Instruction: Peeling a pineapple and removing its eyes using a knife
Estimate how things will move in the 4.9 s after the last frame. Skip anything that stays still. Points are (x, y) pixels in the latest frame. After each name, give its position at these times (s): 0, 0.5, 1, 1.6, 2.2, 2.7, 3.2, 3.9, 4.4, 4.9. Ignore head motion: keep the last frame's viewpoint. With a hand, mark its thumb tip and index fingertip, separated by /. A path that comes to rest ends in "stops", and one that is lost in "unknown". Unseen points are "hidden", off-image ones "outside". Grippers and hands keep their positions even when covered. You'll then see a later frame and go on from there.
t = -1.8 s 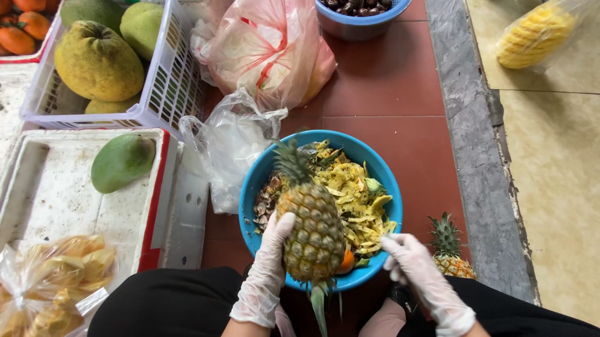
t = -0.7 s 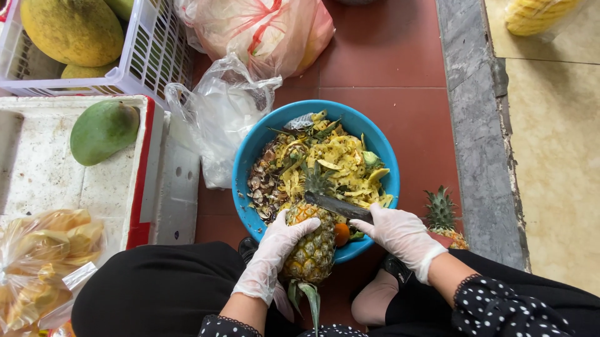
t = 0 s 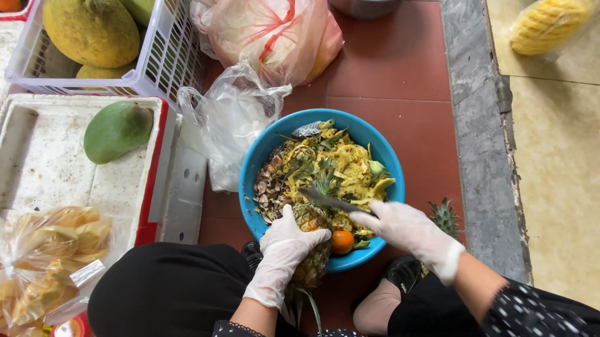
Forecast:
large pineapple: (310, 245) (315, 239) (326, 249) (332, 245) (317, 231) (321, 243) (328, 252) (323, 235) (323, 236) (330, 252)
dark-bladed knife: (339, 204) (344, 186) (352, 220) (353, 190) (351, 205) (353, 217) (363, 214) (356, 217) (357, 219) (364, 224)
left hand: (328, 232)/(287, 209) (338, 238)/(290, 205) (337, 238)/(299, 218) (349, 241)/(309, 208) (338, 247)/(302, 197) (333, 235)/(293, 192) (350, 249)/(307, 217) (344, 257)/(308, 203) (344, 255)/(303, 206) (347, 259)/(305, 214)
right hand: (372, 229)/(354, 215) (338, 190)/(365, 194) (383, 246)/(375, 238) (354, 198)/(383, 197) (356, 213)/(385, 218) (377, 240)/(364, 233) (372, 223)/(400, 229) (361, 223)/(390, 235) (383, 237)/(361, 221) (386, 239)/(404, 246)

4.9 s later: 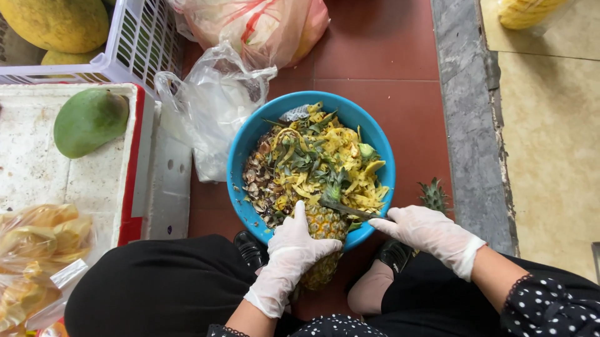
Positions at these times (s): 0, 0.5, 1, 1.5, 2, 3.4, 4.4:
large pineapple: (321, 241) (327, 236) (319, 226) (319, 223) (313, 222) (330, 234) (313, 190)
dark-bladed knife: (354, 213) (345, 188) (352, 204) (357, 188) (352, 201) (375, 143) (336, 169)
left hand: (338, 247)/(295, 203) (343, 255)/(306, 203) (332, 250)/(304, 193) (329, 251)/(307, 193) (318, 251)/(301, 192) (327, 258)/(315, 192) (312, 211)/(315, 214)
right hand: (376, 227)/(394, 233) (351, 195)/(379, 202) (385, 220)/(372, 212) (368, 189)/(390, 218) (349, 196)/(364, 225) (359, 191)/(360, 150) (354, 197)/(352, 195)

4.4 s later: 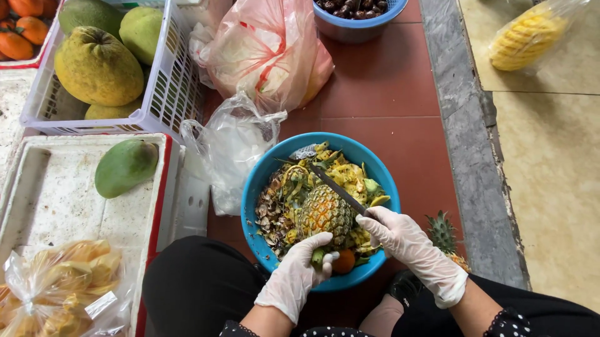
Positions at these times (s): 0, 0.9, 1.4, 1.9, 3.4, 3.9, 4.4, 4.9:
large pineapple: (325, 215) (321, 206) (319, 205) (315, 209) (318, 216) (319, 210) stops
dark-bladed knife: (345, 196) (339, 229) (330, 199) (328, 201) (348, 201) (340, 234) (338, 211) (329, 205)
left hand: (325, 236)/(328, 239) (332, 223)/(281, 204) (317, 239)/(281, 206) (315, 241)/(278, 207) (318, 239)/(296, 230) (317, 232)/(278, 219) (319, 236)/(279, 222) (319, 238)/(277, 225)
right hand: (362, 221)/(361, 220) (350, 249)/(373, 248) (340, 213)/(355, 232) (339, 222)/(334, 213) (355, 198)/(359, 234) (355, 255)/(371, 249) (361, 241)/(354, 237) (337, 219)/(353, 232)

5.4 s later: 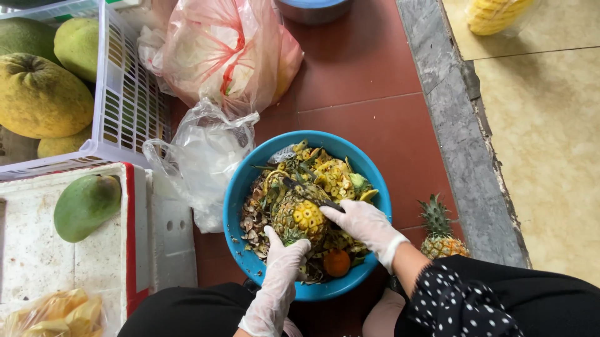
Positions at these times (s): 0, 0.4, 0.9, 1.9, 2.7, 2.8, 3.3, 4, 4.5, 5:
large pineapple: (302, 215) (301, 219) (302, 218) (299, 203) (301, 206) (299, 205) (301, 210) (299, 216) (298, 215) (297, 203)
dark-bladed knife: (317, 198) (328, 201) (326, 200) (328, 229) (319, 211) (312, 197) (319, 197) (318, 196) (336, 199) (321, 225)
left hand: (306, 244)/(264, 229) (306, 247)/(265, 232) (303, 252)/(264, 230) (298, 235)/(258, 208) (304, 233)/(259, 209) (305, 235)/(259, 210) (304, 238)/(260, 212) (300, 249)/(259, 219) (294, 237)/(288, 237) (296, 232)/(260, 219)
right hand: (325, 211)/(344, 220) (337, 215)/(357, 225) (341, 213)/(358, 232) (344, 248)/(364, 238) (332, 232)/(350, 233) (327, 218)/(327, 213) (344, 220)/(329, 208) (334, 209)/(349, 230) (341, 197)/(348, 231) (337, 244)/(360, 236)

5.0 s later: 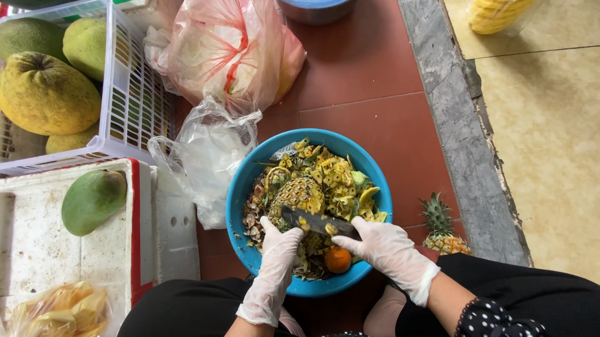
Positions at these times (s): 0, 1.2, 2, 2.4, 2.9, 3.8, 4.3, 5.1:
dark-bladed knife: (322, 224) (324, 206) (326, 216) (316, 198) (325, 197) (327, 225) (306, 196) (319, 201)
left hand: (298, 231)/(262, 218) (301, 236)/(266, 218) (302, 240)/(268, 220) (303, 239)/(263, 222) (300, 245)/(265, 221) (307, 227)/(259, 204) (302, 236)/(261, 207) (304, 241)/(262, 212)
right hand: (338, 243)/(362, 235) (342, 221)/(350, 244) (345, 231)/(358, 253) (325, 213)/(342, 222) (333, 208)/(350, 228) (344, 243)/(363, 239) (314, 209)/(336, 217) (338, 219)/(332, 213)

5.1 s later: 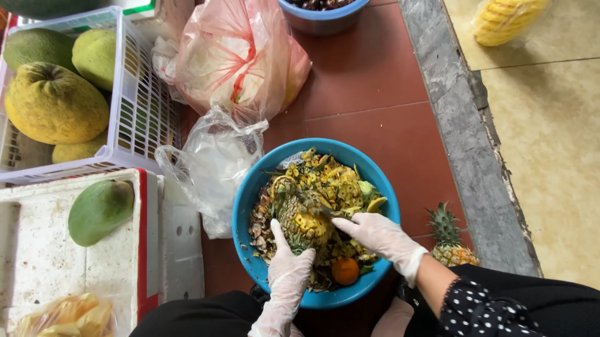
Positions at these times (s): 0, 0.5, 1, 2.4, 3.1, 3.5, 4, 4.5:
dark-bladed knife: (324, 212) (329, 205) (347, 213) (328, 225) (319, 199) (329, 205) (326, 202) (328, 228)
left hand: (310, 253)/(268, 222) (307, 259)/(267, 225) (303, 254)/(264, 222) (305, 246)/(264, 217) (303, 251)/(265, 219) (301, 258)/(266, 221) (294, 261)/(262, 223) (299, 240)/(281, 221)
right hand: (344, 231)/(338, 224) (338, 208)/(356, 237) (343, 201)/(352, 242) (343, 243)/(357, 249) (328, 211)/(345, 226) (340, 217)/(354, 241) (334, 208)/(346, 240) (343, 249)/(360, 255)

